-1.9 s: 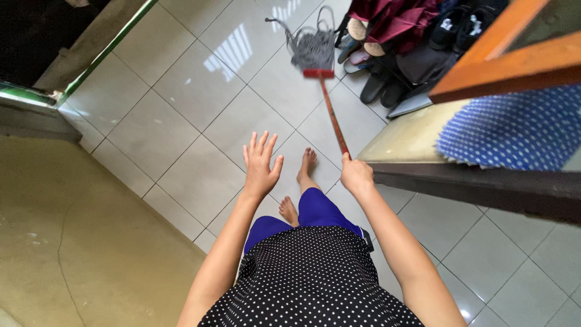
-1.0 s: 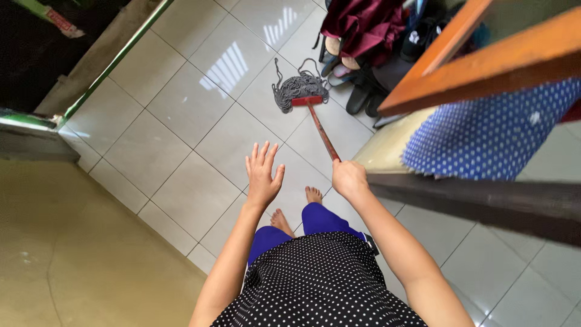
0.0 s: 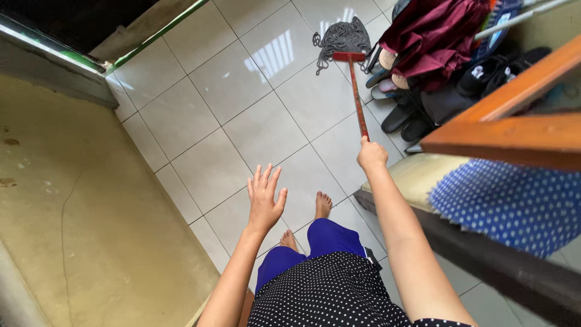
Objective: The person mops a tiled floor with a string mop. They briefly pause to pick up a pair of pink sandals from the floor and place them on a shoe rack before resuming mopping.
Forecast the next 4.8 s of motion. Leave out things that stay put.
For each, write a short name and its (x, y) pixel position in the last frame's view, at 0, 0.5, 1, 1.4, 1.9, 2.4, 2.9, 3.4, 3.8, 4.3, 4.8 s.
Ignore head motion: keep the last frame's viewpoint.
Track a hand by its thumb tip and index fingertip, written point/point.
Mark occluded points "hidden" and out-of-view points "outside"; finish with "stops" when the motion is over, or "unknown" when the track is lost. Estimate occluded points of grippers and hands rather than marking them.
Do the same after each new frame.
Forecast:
string mop with red handle: (350, 59) (335, 125) (329, 191) (336, 179) (336, 101) (326, 60) (327, 90) (326, 162) (328, 213) (331, 183) (316, 104)
left hand: (285, 190)/(279, 168) (284, 229)/(283, 208) (297, 242)/(299, 221) (300, 229)/(300, 208) (316, 202)/(309, 181) (305, 216)/(293, 197) (301, 241)/(291, 221) (303, 278)/(295, 258) (311, 289)/(305, 268) (305, 263)/(296, 242) (294, 230)/(281, 211)
right hand: (366, 150)/(365, 137) (351, 209)/(353, 204) (367, 273)/(364, 251) (378, 248)/(378, 245) (381, 178)/(384, 172) (363, 135)/(369, 128) (365, 163)/(368, 155) (373, 242)/(377, 234) (383, 294)/(388, 283) (376, 260)/(381, 252) (362, 172)/(364, 166)

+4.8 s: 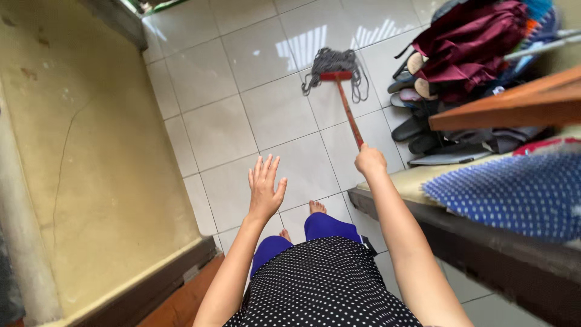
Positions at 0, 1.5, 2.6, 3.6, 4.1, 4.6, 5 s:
string mop with red handle: (337, 78) (313, 165) (310, 111) (294, 89) (290, 145) (284, 188) (283, 161)
left hand: (285, 180)/(278, 158) (286, 235)/(283, 213) (275, 196)/(267, 176) (253, 212)/(245, 193) (268, 230)/(264, 210) (276, 234)/(273, 214) (267, 219)/(262, 200)
right hand: (363, 154)/(366, 150) (352, 257)/(357, 248) (361, 177)/(360, 172) (338, 163)/(339, 158) (342, 235)/(344, 225) (343, 275)/(345, 265) (341, 242)/(343, 235)

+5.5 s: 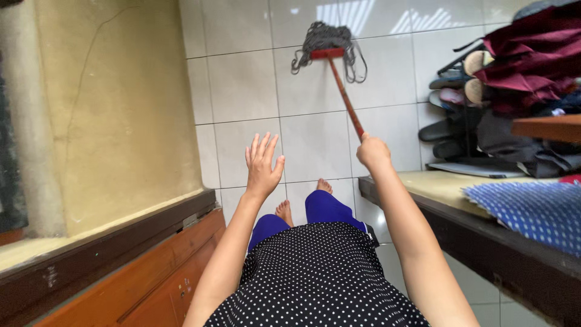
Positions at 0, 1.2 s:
string mop with red handle: (329, 55) (312, 106)
left hand: (282, 158)/(276, 137) (277, 194)/(273, 173)
right hand: (364, 145)/(367, 139) (351, 192)/(353, 187)

